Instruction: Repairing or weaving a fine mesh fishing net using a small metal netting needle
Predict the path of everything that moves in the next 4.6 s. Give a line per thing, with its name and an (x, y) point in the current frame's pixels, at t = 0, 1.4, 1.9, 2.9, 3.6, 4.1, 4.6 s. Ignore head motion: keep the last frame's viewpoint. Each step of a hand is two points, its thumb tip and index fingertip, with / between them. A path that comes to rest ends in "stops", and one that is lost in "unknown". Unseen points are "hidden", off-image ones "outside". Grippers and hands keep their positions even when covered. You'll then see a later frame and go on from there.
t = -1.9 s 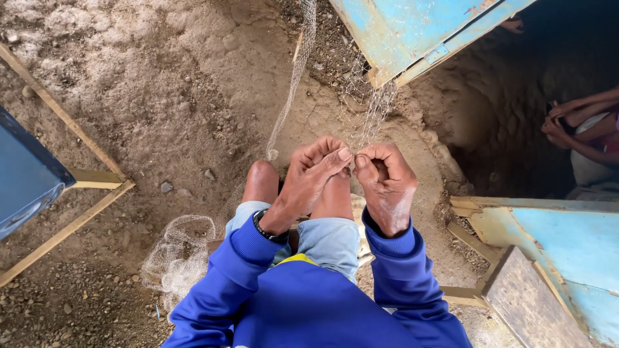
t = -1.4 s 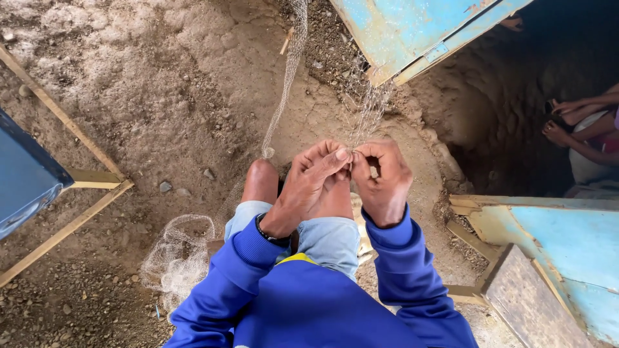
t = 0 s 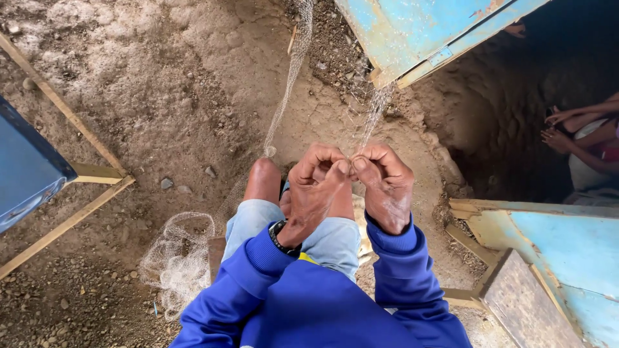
fine white mesh fishing net: (373, 118) (384, 120) (387, 121) (383, 121) (389, 123) (381, 122) (363, 120)
left hand: (347, 160)/(346, 165) (356, 162)/(356, 172) (356, 152)/(357, 153) (351, 169)/(350, 173) (341, 146)/(357, 151) (346, 170)/(348, 165) (343, 175)/(342, 175)
right hand: (356, 157)/(357, 159) (370, 156)/(369, 162) (364, 169)/(369, 179) (362, 163)/(364, 173) (353, 170)/(354, 181) (370, 165)/(371, 170) (355, 168)/(352, 159)

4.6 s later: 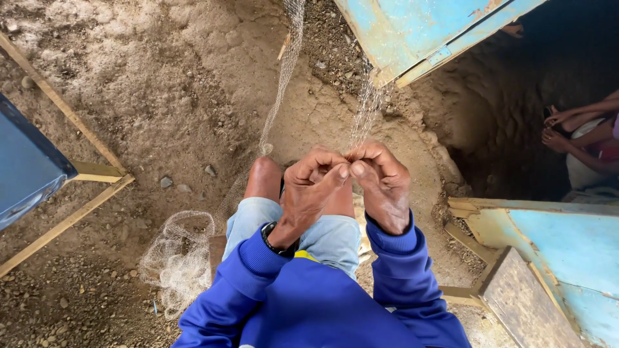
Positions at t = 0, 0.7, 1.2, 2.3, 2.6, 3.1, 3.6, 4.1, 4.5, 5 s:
fine white mesh fishing net: (366, 114) (382, 117) (384, 116) (400, 117) (397, 119) (387, 117) (353, 115) (342, 112) (346, 110) (361, 113)
left hand: (346, 169)/(344, 169) (351, 160)/(348, 166) (352, 159)/(351, 165) (324, 130)/(327, 147) (351, 129)/(372, 154) (345, 169)/(348, 171) (328, 167)/(334, 171) (319, 161)/(326, 168) (324, 164)/(327, 172) (333, 161)/(332, 167)
right hand: (358, 162)/(355, 154) (363, 158)/(364, 166) (362, 157)/(364, 166) (367, 168)/(368, 177) (369, 174)/(372, 181) (367, 167)/(372, 171) (389, 161)/(379, 175) (356, 164)/(354, 166) (369, 154)/(338, 156) (340, 158)/(341, 157)

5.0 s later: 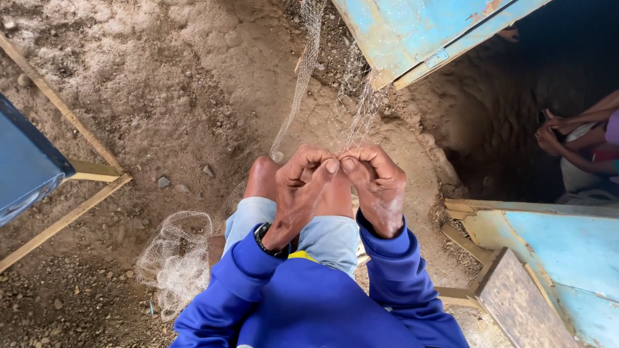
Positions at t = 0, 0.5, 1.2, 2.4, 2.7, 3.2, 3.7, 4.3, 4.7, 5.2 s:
fine white mesh fishing net: (364, 114) (375, 119) (377, 119) (373, 117) (385, 119) (386, 121) (381, 123) (374, 123) stops
left hand: (336, 161)/(335, 167) (347, 157)/(344, 166) (335, 147)/(334, 152) (340, 165)/(336, 173) (338, 156)/(339, 163) (359, 147)/(364, 154) (338, 173)/(340, 177) (340, 174)/(338, 180) (342, 172)/(338, 180) (341, 161)/(339, 166)
right hand: (342, 158)/(343, 157) (357, 157)/(355, 161) (356, 167)/(357, 172) (353, 160)/(352, 165) (356, 165)/(359, 172) (355, 172)/(359, 178) (356, 172)/(360, 178) (351, 174)/(354, 176) (356, 170)/(356, 176) (343, 174)/(345, 180)

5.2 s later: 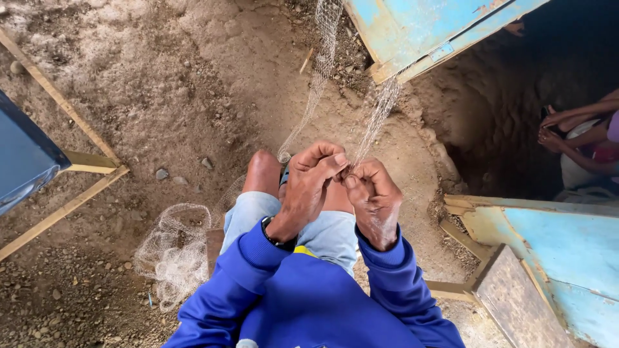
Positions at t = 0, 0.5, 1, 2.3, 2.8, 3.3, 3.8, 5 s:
fine white mesh fishing net: (379, 116) (384, 117) (373, 116) (384, 117) (352, 116) (346, 115) (360, 115) (386, 122)
left hand: (343, 157)/(342, 163) (336, 159)/(335, 163) (336, 170)/(335, 177) (333, 161)/(335, 166) (322, 171)/(324, 174) (320, 167)/(321, 174) (334, 164)/(333, 173) (351, 149)/(350, 152)
right hand: (346, 171)/(348, 177) (361, 167)/(364, 175) (347, 166)/(348, 167) (363, 168)/(364, 175) (388, 163)/(374, 185) (362, 155)/(356, 167) (340, 163)/(339, 160) (352, 169)/(353, 175)

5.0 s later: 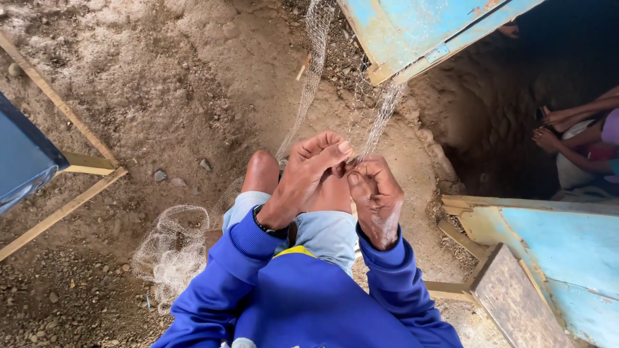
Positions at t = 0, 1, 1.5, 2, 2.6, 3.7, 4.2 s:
fine white mesh fishing net: (381, 118) (348, 115) (367, 116) (369, 117) (369, 118) (350, 118) (347, 116)
left hand: (347, 145)/(346, 149) (324, 170)/(324, 177) (333, 159)/(335, 170) (333, 151)/(331, 160) (326, 154)/(327, 158) (314, 175)/(315, 179) (321, 171)/(321, 173)
right hand: (348, 165)/(350, 171) (341, 165)/(328, 160) (346, 160)/(347, 166) (337, 168)/(338, 172) (345, 165)/(348, 174) (329, 173)/(329, 173) (329, 166)/(321, 150)

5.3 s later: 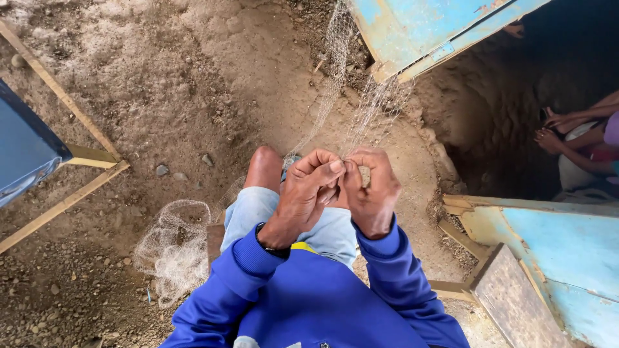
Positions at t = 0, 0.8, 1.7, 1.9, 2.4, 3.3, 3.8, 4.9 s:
fine white mesh fishing net: (369, 114) (395, 115) (389, 114) (386, 114) (390, 116) (403, 116) (399, 118) (395, 117)
left hand: (340, 165)/(338, 169) (351, 153)/(353, 156) (347, 175)/(347, 175) (344, 165)/(343, 170) (349, 168)/(347, 172) (357, 154)/(358, 158) (354, 179)/(355, 180) (356, 172)/(356, 177)
right hand: (354, 157)/(352, 162) (367, 167)/(371, 177) (356, 169)/(357, 169) (356, 167)/(356, 174) (363, 163)/(362, 169) (366, 179)/(366, 185) (379, 174)/(380, 179) (370, 168)/(370, 176)

